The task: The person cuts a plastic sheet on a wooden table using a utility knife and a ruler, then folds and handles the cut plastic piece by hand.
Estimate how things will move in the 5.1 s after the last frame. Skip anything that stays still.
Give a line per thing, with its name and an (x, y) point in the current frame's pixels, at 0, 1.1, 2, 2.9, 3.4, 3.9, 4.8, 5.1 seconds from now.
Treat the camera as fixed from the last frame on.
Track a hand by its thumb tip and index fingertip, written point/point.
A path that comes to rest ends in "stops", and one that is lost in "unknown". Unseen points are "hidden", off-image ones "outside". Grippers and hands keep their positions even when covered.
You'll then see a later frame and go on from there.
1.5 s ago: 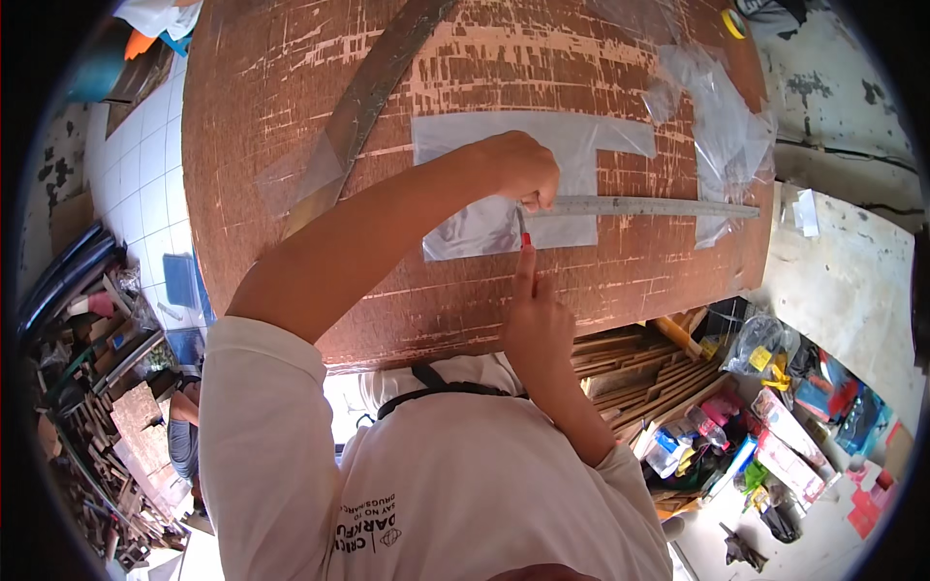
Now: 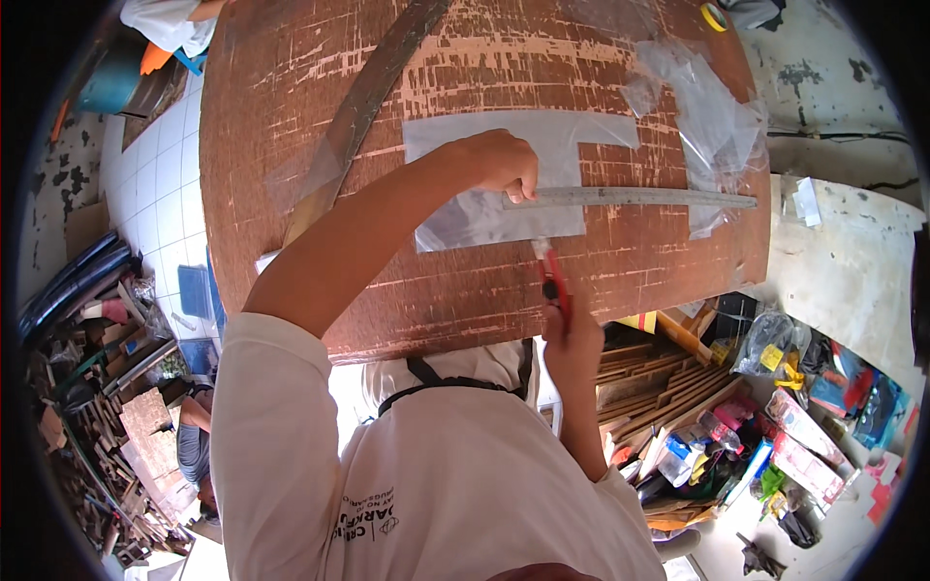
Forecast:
red utility knife: (555, 282) (649, 197) (610, 247) (617, 243) (573, 175) (552, 186) (537, 187) (536, 181)
straight steel ruler: (639, 196) (634, 191) (628, 197) (620, 195) (572, 202) (538, 203) (525, 204) (526, 201)
left hand: (515, 201)/(518, 197) (483, 178)/(503, 163) (543, 248)/(526, 216) (564, 246)/(547, 209) stops
right hand: (547, 312)/(561, 270) (660, 207)/(647, 176) (614, 241)/(600, 206) (619, 241)/(601, 209) (580, 195)/(552, 160) (574, 191)/(529, 183) (567, 191)/(526, 187) (561, 189)/(525, 182)

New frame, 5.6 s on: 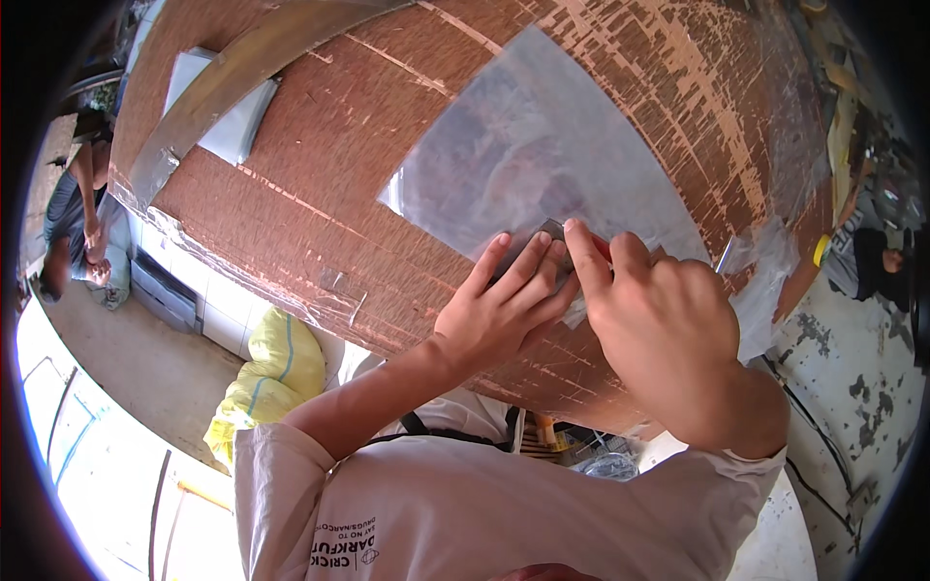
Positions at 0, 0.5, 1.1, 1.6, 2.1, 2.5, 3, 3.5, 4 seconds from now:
red utility knife: (600, 247) (598, 249) (717, 261) (717, 303) (648, 341) (689, 365) (674, 404) (593, 424) (528, 428)
straight steel ruler: (552, 229) (554, 230) (559, 242) (626, 311) (640, 317) (699, 321) (717, 337) (606, 376) (559, 366)
left hand: (546, 316)/(564, 278) (547, 319)/(567, 279) (549, 321)/(571, 278) (553, 310)/(576, 272) (550, 297)/(573, 256) (510, 307)/(519, 241) (490, 295)/(508, 227) (477, 297)/(502, 240) (472, 208)/(490, 196)
right hand: (612, 287)/(588, 237) (608, 285)/(583, 236) (615, 257)/(595, 222) (700, 307)/(712, 267) (647, 349)/(664, 323) (691, 366)/(721, 342) (664, 395)/(723, 375) (573, 424)/(585, 369) (503, 413)/(536, 381)

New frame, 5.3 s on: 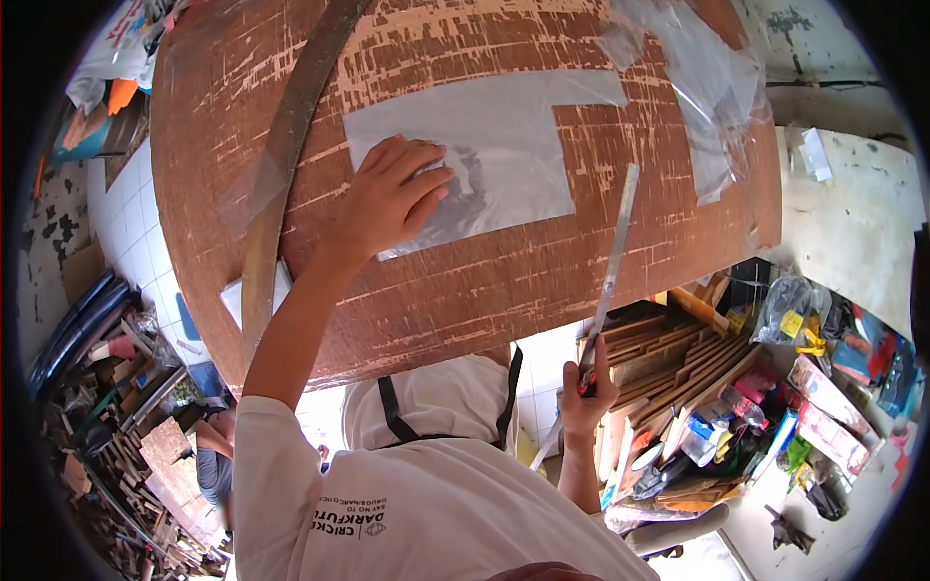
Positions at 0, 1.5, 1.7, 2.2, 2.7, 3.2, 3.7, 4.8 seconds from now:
red utility knife: (589, 382) (499, 388) stops
straight steel ruler: (600, 317) (487, 306) stops
left hand: (437, 190)/(446, 176) (444, 208)/(450, 187) (444, 207)/(449, 188) (445, 207)/(452, 187) (444, 208)/(451, 188) (444, 206)/(451, 188) (445, 209)/(449, 185) (455, 225)/(449, 184)
right hand: (567, 365)/(598, 336) (499, 387)/(504, 340) (497, 386)/(503, 341) (494, 384)/(503, 341) (493, 382)/(503, 340) (494, 384)/(502, 341) stops

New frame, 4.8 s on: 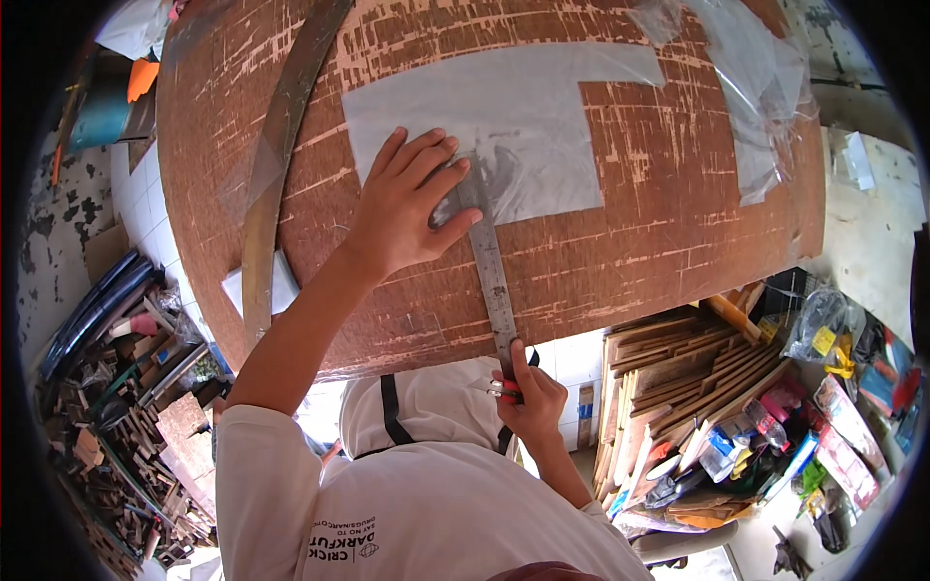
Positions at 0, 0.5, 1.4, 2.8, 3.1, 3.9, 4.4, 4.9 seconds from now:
red utility knife: (509, 389) (509, 387) (508, 386) (506, 383) (508, 381) (552, 359) (556, 282) (535, 238)
right hand: (514, 391)/(517, 339) (515, 389)/(518, 338) (514, 388)/(518, 338) (508, 382)/(515, 335) (507, 379)/(515, 334) (531, 347)/(546, 331) (525, 288)/(543, 259) (518, 266)/(543, 214)

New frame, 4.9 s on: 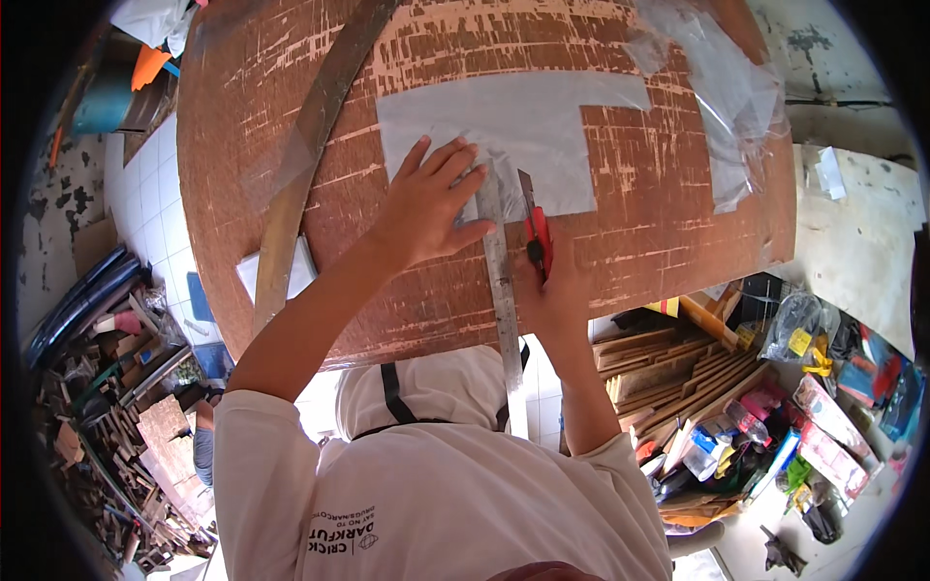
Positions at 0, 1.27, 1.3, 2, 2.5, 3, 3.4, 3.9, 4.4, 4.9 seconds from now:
red utility knife: (538, 237) (528, 232) (525, 227) (510, 209) (508, 199) (505, 196) (505, 199) (511, 227) (522, 277) (512, 205)
left hand: (486, 226)/(478, 173) (488, 241)/(483, 185) stops
right hand: (522, 260)/(546, 216) (518, 255)/(542, 208) (519, 253)/(540, 202) (512, 263)/(521, 197) (511, 257)/(523, 189) (507, 253)/(518, 193) (509, 263)/(517, 201) (519, 300)/(521, 232) (528, 321)/(535, 256) (515, 262)/(527, 192)

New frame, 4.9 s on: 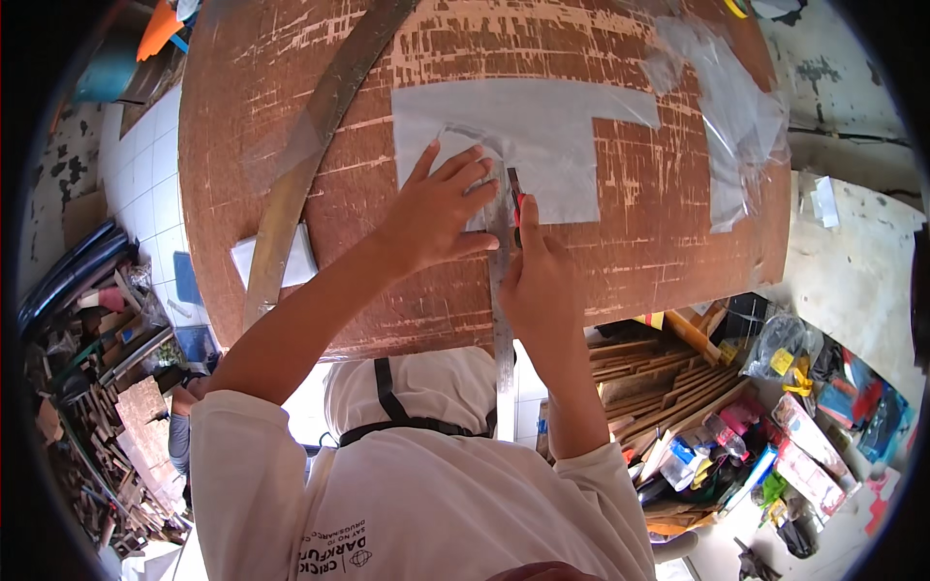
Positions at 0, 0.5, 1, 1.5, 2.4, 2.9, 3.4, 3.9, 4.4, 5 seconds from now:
red utility knife: (517, 209) (511, 198) (510, 213) (517, 263) (516, 212) (510, 193) (513, 247) (535, 268) (517, 214) (511, 197)
right hand: (515, 265)/(533, 197) (508, 263)/(524, 198) (504, 284)/(521, 215) (511, 333)/(526, 266) (516, 258)/(528, 197) (506, 259)/(522, 195) (509, 312)/(524, 246) (536, 308)/(544, 244) (519, 259)/(526, 197) (509, 267)/(523, 201)

